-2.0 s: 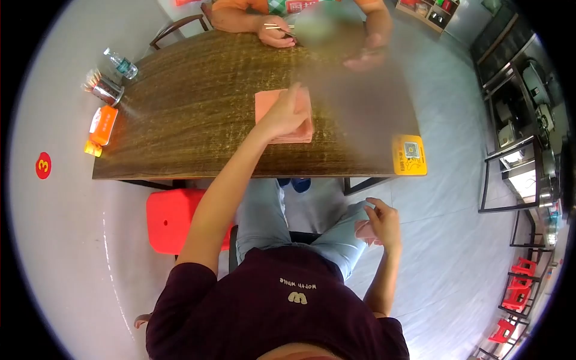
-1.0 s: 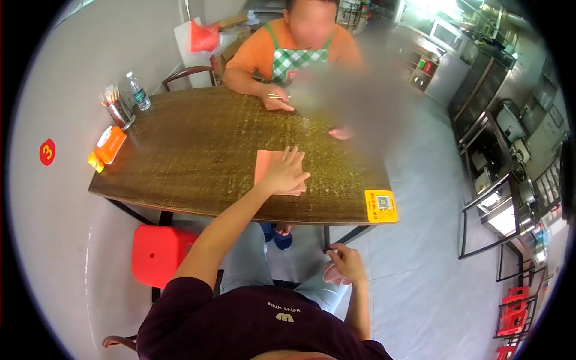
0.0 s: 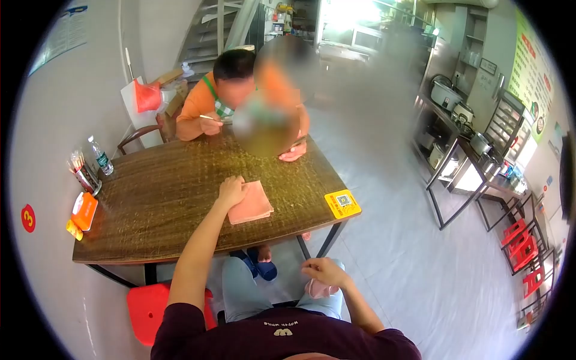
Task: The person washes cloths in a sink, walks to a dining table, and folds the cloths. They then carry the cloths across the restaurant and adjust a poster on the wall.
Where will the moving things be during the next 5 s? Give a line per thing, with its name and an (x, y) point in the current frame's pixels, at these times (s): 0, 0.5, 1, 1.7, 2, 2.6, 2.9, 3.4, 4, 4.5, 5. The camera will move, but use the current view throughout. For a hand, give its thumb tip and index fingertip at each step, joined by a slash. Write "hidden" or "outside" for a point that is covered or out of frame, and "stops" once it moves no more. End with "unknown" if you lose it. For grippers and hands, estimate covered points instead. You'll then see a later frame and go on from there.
salmon-orange cloth: (249, 202) (194, 207) (154, 216) stops
pink cloth: (320, 288) (318, 284) (276, 247) (276, 247) (280, 248) (278, 251) (281, 255) (284, 254) (285, 209) (279, 200) (273, 205)
left hand: (248, 186)/(242, 184) (173, 198)/(171, 199) (195, 206)/(199, 208) (267, 236)/(266, 231) (275, 240)/(271, 234) (265, 243)/(266, 237) (260, 244)/(258, 239) (252, 245)/(245, 238) (243, 183)/(247, 185) (240, 169)/(245, 171) (228, 182)/(232, 182)
right hand: (305, 272)/(305, 268) (304, 267)/(304, 264) (272, 224)/(266, 219) (274, 235)/(271, 224) (280, 248)/(284, 242) (296, 255)/(301, 252) (308, 259)/(310, 255) (324, 245)/(326, 247) (335, 182)/(333, 185) (329, 171)/(326, 172) (334, 181)/(339, 182)

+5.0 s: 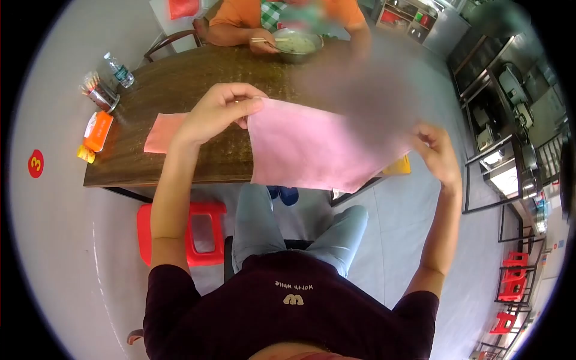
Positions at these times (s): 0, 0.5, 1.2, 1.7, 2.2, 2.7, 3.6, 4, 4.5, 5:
pink cloth: (317, 147) (316, 143) (303, 164) (261, 149) (246, 115) (268, 146) (271, 153) (274, 132) (280, 123) (273, 123)
left hand: (259, 104)/(265, 104) (278, 84)/(285, 86) (307, 134)/(313, 121) (238, 107)/(251, 94) (196, 88)/(200, 76) (257, 107)/(248, 104) (248, 182)/(251, 188) (252, 118)/(250, 114) (262, 125)/(253, 119) (263, 127)/(259, 118)
right hand: (404, 138)/(408, 141) (381, 118)/(377, 121) (333, 144)/(334, 124) (318, 128)/(317, 122) (331, 56)/(312, 41) (300, 113)/(296, 101) (294, 194)/(292, 198) (306, 125)/(300, 130) (306, 119)/(310, 116) (284, 140)/(282, 132)

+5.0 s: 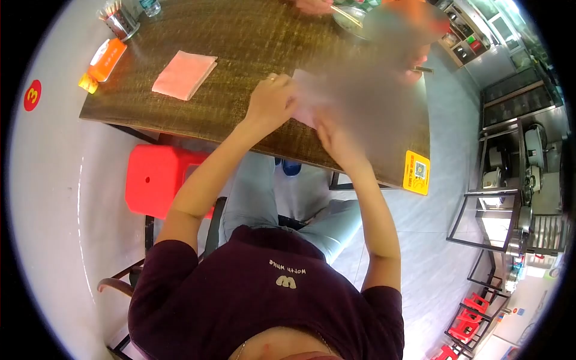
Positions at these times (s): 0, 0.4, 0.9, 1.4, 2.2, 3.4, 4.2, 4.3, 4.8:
pink cloth: (314, 100) (315, 100) (323, 106) (324, 105) (316, 113) (312, 103) (315, 108) (315, 108) (311, 102)
left hand: (301, 100)/(299, 89) (299, 111)/(299, 105) (313, 106)/(309, 104) (311, 98)/(305, 96) (316, 138)/(318, 114) (347, 126)/(347, 95) (319, 88)/(317, 70) (273, 69)/(267, 57) (176, 65)/(167, 63)
right hand: (320, 122)/(321, 114) (310, 126)/(313, 122) (346, 132)/(348, 133) (317, 216)/(313, 205) unknown

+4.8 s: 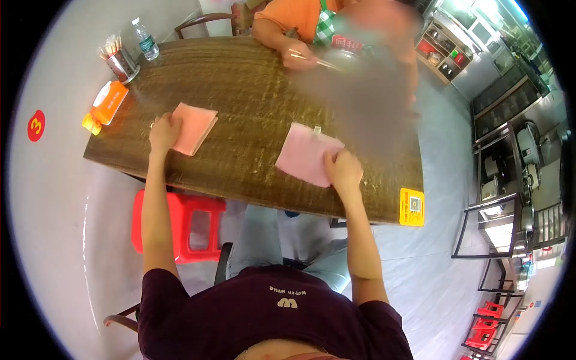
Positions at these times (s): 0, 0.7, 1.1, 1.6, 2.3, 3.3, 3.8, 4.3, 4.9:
salmon-orange cloth: (192, 129) (239, 117) (458, 214) (510, 237) (530, 181) (501, 118) (503, 116) (506, 111) (494, 101)
pink cloth: (309, 156) (333, 150) (490, 256) (528, 260) (541, 194) (529, 148) (527, 147) (525, 142) (518, 126)
left hand: (178, 118)/(170, 115) (253, 99)/(244, 96) (465, 198)/(457, 197) (514, 243)/(515, 235) (532, 190)/(532, 190) (502, 118)/(498, 115) (503, 113)/(501, 111) (505, 108)/(504, 107) (494, 98)/(492, 98)
right hand: (329, 154)/(337, 161) (344, 154)/(343, 156) (477, 254)/(480, 249) (515, 262)/(514, 256) (529, 207)/(527, 207) (523, 155)/(522, 155) (524, 159)/(524, 162) (517, 147)/(518, 150) (513, 125)/(514, 128)

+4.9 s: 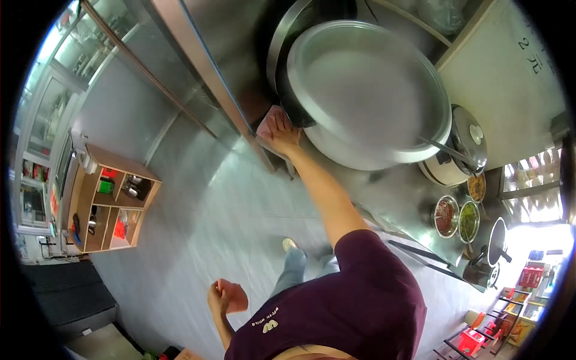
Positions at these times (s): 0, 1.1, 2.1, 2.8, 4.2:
salmon-orange cloth: (233, 296) (478, 307) outside hidden (527, 273)
pink cloth: (274, 127) (393, 191) hidden hidden hidden
left hand: (223, 290)/(217, 282) (407, 273)/(414, 257) outside (479, 357)/(479, 358) (505, 269)/(503, 268)
right hand: (264, 135)/(270, 119) (406, 270)/(408, 253) outside outside (522, 266)/(520, 263)

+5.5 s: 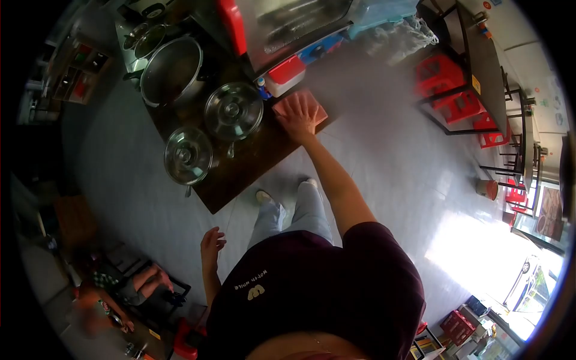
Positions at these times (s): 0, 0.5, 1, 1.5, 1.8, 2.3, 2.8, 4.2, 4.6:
salmon-orange cloth: (301, 111) (300, 110) (300, 109) (331, 90) (371, 102) (422, 156) hidden hidden hidden
left hand: (215, 232)/(218, 228) (274, 199)/(275, 198) (263, 222)/(263, 219) (239, 247)/(240, 244) (259, 237)/(258, 233) (427, 220)/(425, 216) (410, 196)/(406, 197) (486, 249)/(486, 248) (465, 310)/(463, 309)
right hand: (278, 118)/(285, 100) (345, 71)/(351, 57) (262, 139)/(267, 118) (317, 92)/(320, 77) (321, 119)/(323, 103) (409, 309)/(407, 307) (434, 258)/(429, 256) (461, 287)/(459, 286) (439, 291)/(441, 288)

